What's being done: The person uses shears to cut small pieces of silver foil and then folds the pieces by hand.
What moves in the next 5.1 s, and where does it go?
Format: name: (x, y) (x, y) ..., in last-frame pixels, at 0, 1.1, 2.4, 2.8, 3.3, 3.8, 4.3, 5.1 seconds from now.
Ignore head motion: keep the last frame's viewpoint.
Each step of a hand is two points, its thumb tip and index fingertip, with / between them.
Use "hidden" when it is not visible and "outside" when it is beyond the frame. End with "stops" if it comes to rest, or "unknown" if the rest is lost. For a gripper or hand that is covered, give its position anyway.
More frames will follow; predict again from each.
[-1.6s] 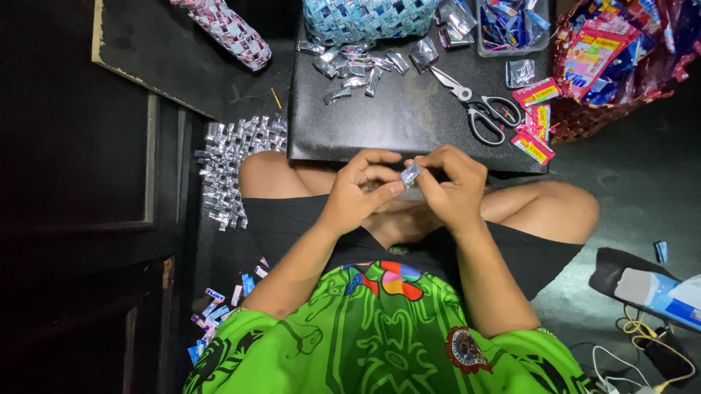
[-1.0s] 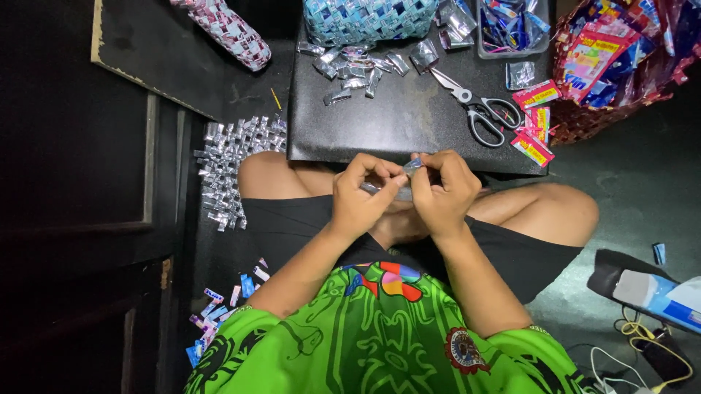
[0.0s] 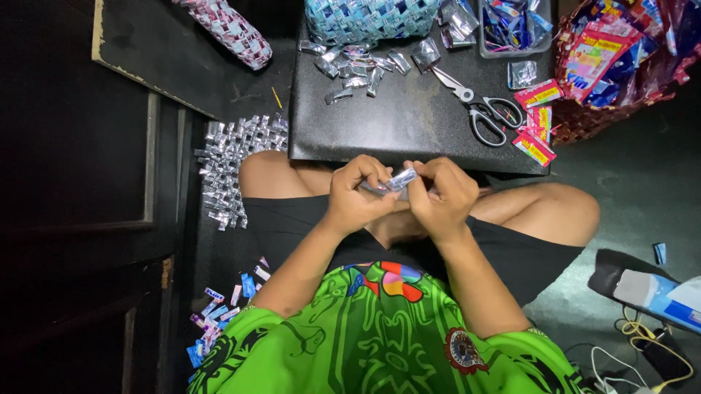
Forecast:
left hand: (400, 192)/(371, 189) (376, 171)/(381, 165) (399, 185)/(391, 170) (395, 185)/(390, 170) (399, 178)/(391, 164) (405, 180)/(397, 172) (406, 197)/(396, 193) (391, 174)/(385, 163)
right hand: (416, 161)/(415, 175) (394, 174)/(397, 150) (404, 170)/(405, 159) (413, 170)/(409, 165) (397, 172)/(401, 166) (405, 161)/(393, 159) (403, 166)/(398, 166) (409, 160)/(404, 153)

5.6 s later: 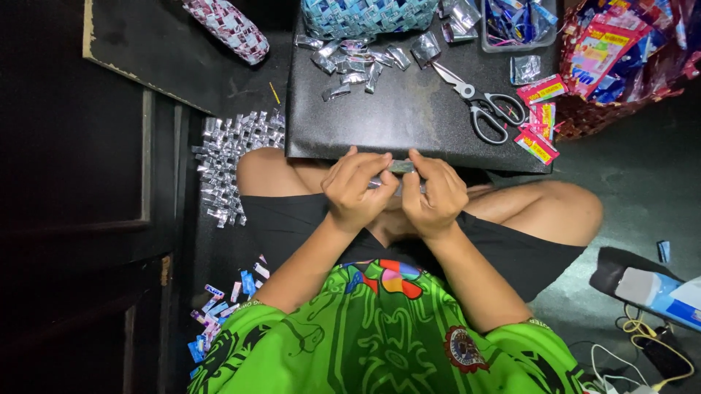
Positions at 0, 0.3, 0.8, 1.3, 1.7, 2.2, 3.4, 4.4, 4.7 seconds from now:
folded silver foil strip: (401, 166) (408, 169) (411, 176) (409, 190) (409, 194) (398, 182) (402, 170) (398, 184) (399, 195)
left hand: (388, 164)/(391, 157) (400, 177)/(395, 172) (405, 196)/(409, 203) (406, 214)/(403, 208) (403, 209)/(407, 207) (407, 212)/(386, 195) (409, 185)/(406, 160) (397, 200)/(384, 188) (397, 209)/(387, 198)
right hand: (416, 160)/(411, 151) (420, 153)/(418, 148) (416, 163)/(416, 150) (411, 183)/(397, 169) (404, 184)/(390, 176) (406, 175)/(403, 155) (412, 163)/(410, 175) (407, 190)/(415, 193) (409, 189)/(419, 199)

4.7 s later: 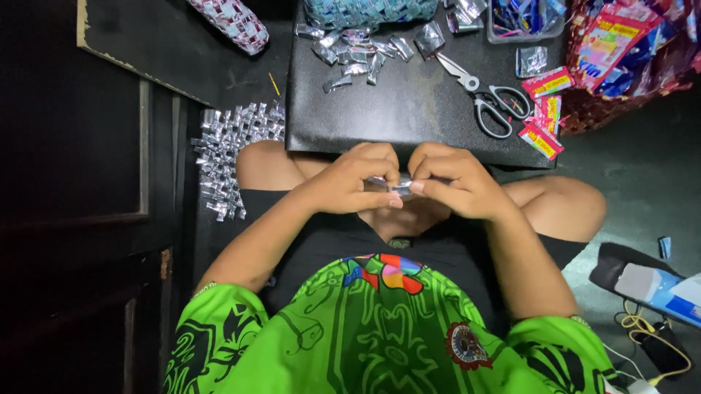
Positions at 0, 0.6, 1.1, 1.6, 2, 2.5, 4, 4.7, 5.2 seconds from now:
folded silver foil strip: (402, 189) (408, 163) (395, 167) (407, 173) (407, 184) (399, 178) (380, 211) (396, 195) (398, 171)
left hand: (400, 203)/(389, 192) (403, 163)/(406, 150) (394, 169)/(399, 160) (401, 182)/(401, 164) (403, 183)/(399, 190) (396, 164)/(405, 158) (374, 177)/(366, 178) (386, 182)/(388, 153) (400, 160)/(396, 156)
right hand: (412, 183)/(422, 193) (414, 174)/(418, 161) (392, 175)/(404, 171) (413, 167)/(410, 175) (416, 172)/(412, 178) (417, 170)/(429, 153) (395, 207)/(399, 189) (423, 197)/(432, 187) (422, 204)/(431, 191)

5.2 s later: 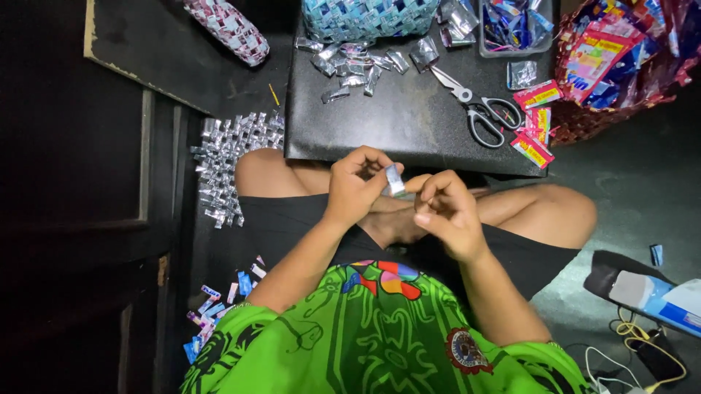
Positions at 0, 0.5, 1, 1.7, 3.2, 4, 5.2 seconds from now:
folded silver foil strip: (394, 181) (395, 194) (390, 198) (389, 147) (357, 110) (407, 123) (421, 120)
square silver foil piece: (424, 53) (424, 53) (424, 53) (424, 53) (382, 77) (347, 111) (347, 111)
left hand: (396, 170)/(392, 166) (397, 199)/(384, 173) (385, 199)/(369, 188) (386, 155)/(385, 135) (355, 117)/(360, 96) (397, 118)/(401, 110) (414, 129)/(410, 128)
right hand: (418, 213)/(427, 200) (417, 222)/(422, 194) (422, 213)/(418, 195) (422, 157)/(433, 143) (367, 90)/(393, 66) (418, 126)/(424, 119) (454, 97)/(467, 80)

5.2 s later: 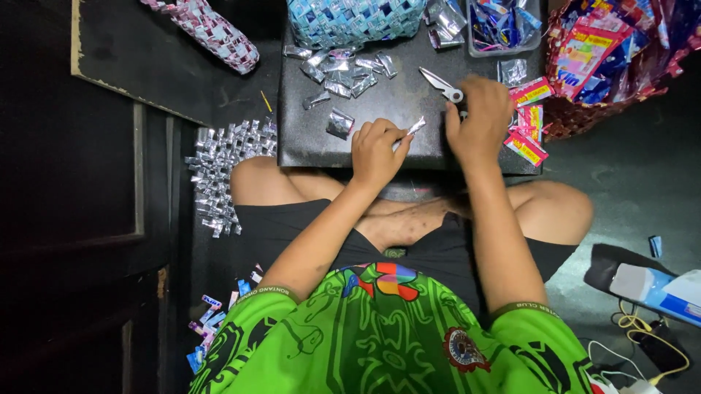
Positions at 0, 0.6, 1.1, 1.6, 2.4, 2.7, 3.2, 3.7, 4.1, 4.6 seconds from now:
folded silver foil strip: (414, 128) (404, 140) (405, 139) (408, 130) (416, 119) (419, 120) (422, 123) (421, 125) (404, 138) (399, 130)
black and grey handled shears: (464, 104) (436, 80) (437, 79) (472, 84) (468, 97) (476, 94) (482, 60) (462, 54) (456, 103) (457, 110)
left hand: (407, 137)/(403, 136) (408, 136)/(406, 137) (408, 137)/(403, 137) (406, 136)/(414, 102) (399, 129)/(404, 122) (407, 129)/(406, 124) (409, 136)/(405, 139) (407, 139)/(403, 139) (415, 140)/(402, 126) (395, 122)/(397, 114)
right hand: (446, 104)/(457, 88) (430, 69)/(449, 70) (431, 66)/(451, 70) (467, 72)/(486, 72) (459, 88)/(477, 92) (468, 83)/(485, 87) (478, 49)/(506, 40) (457, 40)/(478, 39) (442, 103)/(461, 96) (399, 139)/(410, 131)

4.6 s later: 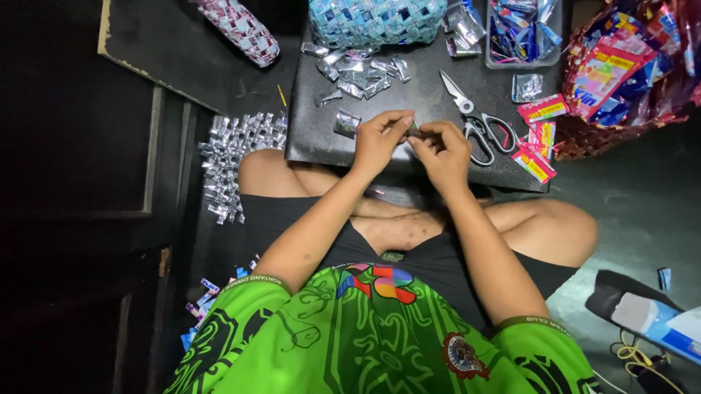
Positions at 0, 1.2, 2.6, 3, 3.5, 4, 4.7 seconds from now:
left hand: (408, 121)/(411, 113) (405, 129)/(404, 126) (405, 134)/(411, 123) (405, 137)/(413, 125) stops

